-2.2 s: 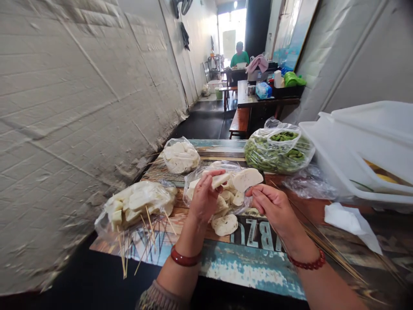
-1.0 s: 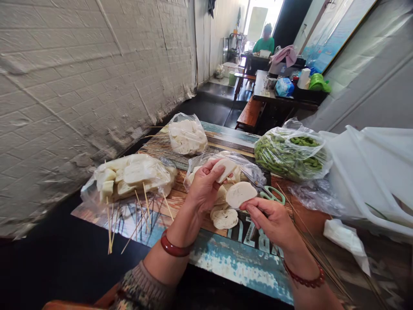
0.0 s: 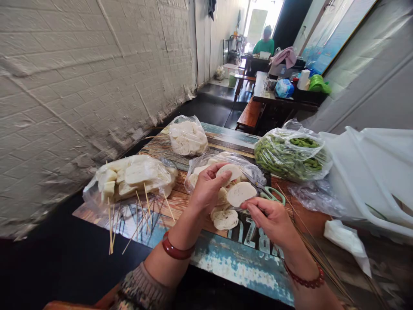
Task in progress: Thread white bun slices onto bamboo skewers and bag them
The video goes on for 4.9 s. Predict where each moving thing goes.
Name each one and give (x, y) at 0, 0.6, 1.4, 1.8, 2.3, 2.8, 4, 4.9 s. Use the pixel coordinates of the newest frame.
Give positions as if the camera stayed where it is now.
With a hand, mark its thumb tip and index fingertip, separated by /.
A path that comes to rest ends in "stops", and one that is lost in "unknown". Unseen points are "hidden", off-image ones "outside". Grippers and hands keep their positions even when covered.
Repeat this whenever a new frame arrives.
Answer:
bamboo skewer with white bun slice: (242, 195) (241, 194) (243, 192) (243, 193) (251, 197) (254, 201) (250, 199) (249, 201)
oval white bun slice: (229, 173) (232, 176) (232, 176) (230, 177) (233, 183) (236, 185) (232, 184) (232, 186)
left hand: (235, 172)/(232, 167) (237, 176)/(236, 171) (232, 172)/(233, 163) (230, 172)/(239, 172) (233, 178)/(245, 181) (236, 181)/(249, 185) (230, 178)/(238, 178) (229, 178)/(240, 178)

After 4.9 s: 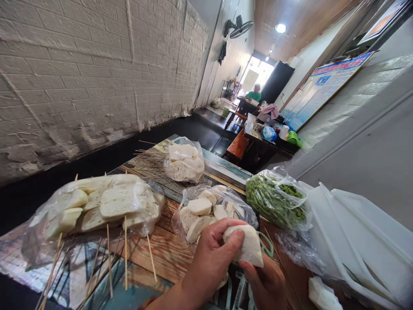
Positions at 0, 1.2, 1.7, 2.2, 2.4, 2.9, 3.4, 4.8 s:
bamboo skewer with white bun slice: (251, 254) (241, 236) (241, 239) (243, 241) (249, 239) (279, 228) (280, 229) (273, 231)
oval white bun slice: (243, 239) (241, 218) (240, 220) (240, 222) (248, 219) (278, 209) (279, 210) (271, 211)
left hand: (244, 230)/(250, 228) (250, 222)/(248, 219) (249, 223)/(247, 219) (252, 227)/(248, 223) (250, 223)/(246, 216) (238, 208)/(234, 201) (226, 209)/(221, 211) (249, 258)/(238, 232)
right hand: (244, 261)/(237, 257) (245, 254)/(238, 263) (246, 255)/(241, 271) (245, 254)/(239, 268) (253, 251)/(245, 259) (281, 245)/(268, 245) (283, 248)/(267, 247) (278, 249)/(262, 250)

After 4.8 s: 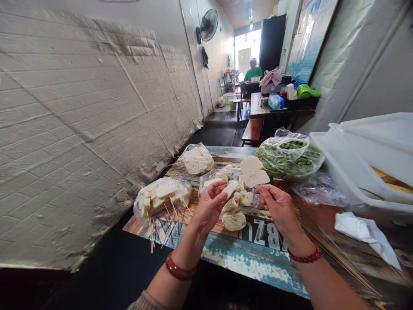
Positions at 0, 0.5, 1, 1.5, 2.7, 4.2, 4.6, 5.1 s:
bamboo skewer with white bun slice: (257, 178) (256, 178) (255, 179) (255, 182) (242, 196) stops
oval white bun slice: (252, 165) (251, 165) (249, 166) (248, 170) (234, 185) stops
small white bun slice: (230, 189) (231, 184) (232, 177) (227, 175) (218, 169) (222, 170) (220, 171) (219, 172)
left hand: (229, 193)/(226, 185) (228, 182)/(231, 176) (233, 179)/(231, 169) (229, 173)/(226, 172) (213, 167)/(215, 168) (218, 171)/(220, 171) (215, 169)/(218, 168) (215, 169)/(220, 167)
right hand: (260, 188)/(255, 194) (258, 187)/(254, 193) (257, 187)/(253, 194) (256, 191)/(254, 197) (245, 202)/(244, 211) stops

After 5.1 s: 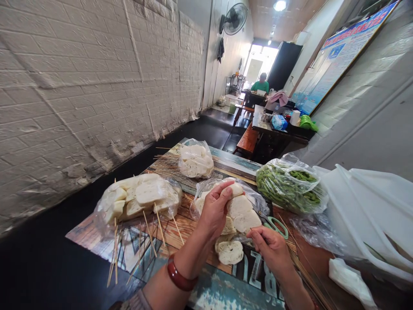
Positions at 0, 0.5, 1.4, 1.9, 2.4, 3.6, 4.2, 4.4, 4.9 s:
bamboo skewer with white bun slice: (247, 221) (248, 222) (246, 220) (243, 217) (240, 217) (267, 203) (157, 207) (128, 196) (130, 202)
oval white bun slice: (240, 208) (243, 209) (240, 207) (237, 203) (235, 204) (263, 191) (127, 203) (92, 195) (107, 198)
small white bun slice: (235, 190) (237, 194) (235, 191) (233, 189) (231, 190) (258, 180) (115, 190) (81, 185) (101, 190)
left hand: (234, 187)/(234, 183) (241, 193)/(242, 188) (236, 189)/(235, 186) (232, 187)/(237, 184) (237, 188)/(237, 186) (242, 219)/(237, 206) outside outside outside
right hand: (252, 231)/(246, 239) (252, 231)/(246, 239) (249, 233)/(246, 239) (250, 230)/(245, 239) (248, 227)/(242, 238) (271, 225)/(265, 225) (139, 247)/(152, 249) (102, 221)/(119, 229) (107, 241)/(107, 260)

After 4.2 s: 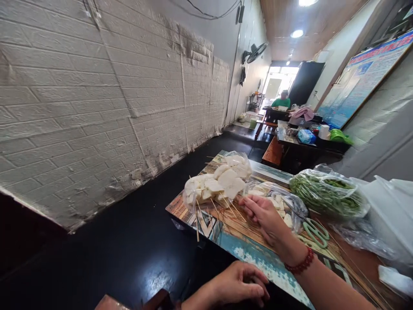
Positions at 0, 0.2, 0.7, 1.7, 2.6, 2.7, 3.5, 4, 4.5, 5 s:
bamboo skewer with white bun slice: (234, 187) (212, 181) (208, 186) (213, 181) stops
oval white bun slice: (227, 178) (205, 174) (203, 180) hidden hidden hidden hidden hidden hidden hidden
small white bun slice: (221, 171) (201, 168) (199, 175) hidden hidden hidden hidden hidden hidden hidden
pitted white bun slice: (280, 232) (280, 232) (280, 232) (280, 232) (280, 234) (281, 232) (269, 229) stops
round white bun slice: hidden hidden hidden (273, 214) (273, 214) (273, 214) (273, 214) (273, 216) (287, 221) (291, 229)
left hand: (268, 298)/(271, 289) (259, 301)/(262, 290) (253, 292)/(256, 288) (271, 235)/(268, 232) (285, 235)/(284, 232) (289, 232)/(283, 229) (273, 230)/(271, 229) (269, 229)/(269, 229) (271, 230)/(270, 227) (292, 236)/(292, 228)
right hand: (242, 197)/(240, 206) (215, 187)/(216, 196) (204, 205)/(208, 214) (336, 233)/(322, 234) (355, 243)/(342, 242) (347, 243)/(333, 241) (303, 207)/(296, 202) (275, 220)/(274, 213) (290, 223)/(292, 219) (295, 234)/(297, 230)

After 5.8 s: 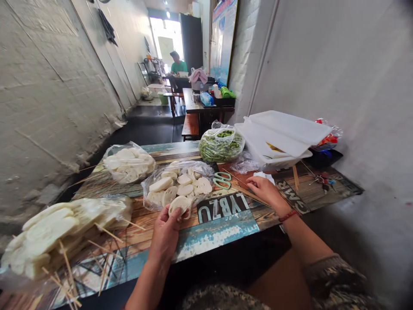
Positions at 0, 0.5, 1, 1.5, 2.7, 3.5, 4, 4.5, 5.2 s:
round white bun slice: (180, 207) (179, 212) (178, 208) (178, 209) (176, 181) (176, 182) (178, 182) (181, 182) (177, 185)
bamboo skewer: hidden (244, 194) (248, 197) (219, 182) (196, 194) stops
left hand: (181, 208)/(180, 204) (180, 210)/(180, 207) (179, 210)/(177, 204) (183, 210)/(179, 204) (175, 176)/(177, 177) (175, 177)/(180, 180) (177, 179)/(178, 178) (182, 180)/(181, 177) (172, 181)/(179, 177)
right hand: (248, 184)/(245, 185) (244, 179)/(243, 182) (245, 180)/(245, 179) (217, 193)/(216, 185) (199, 199)/(191, 193) stops

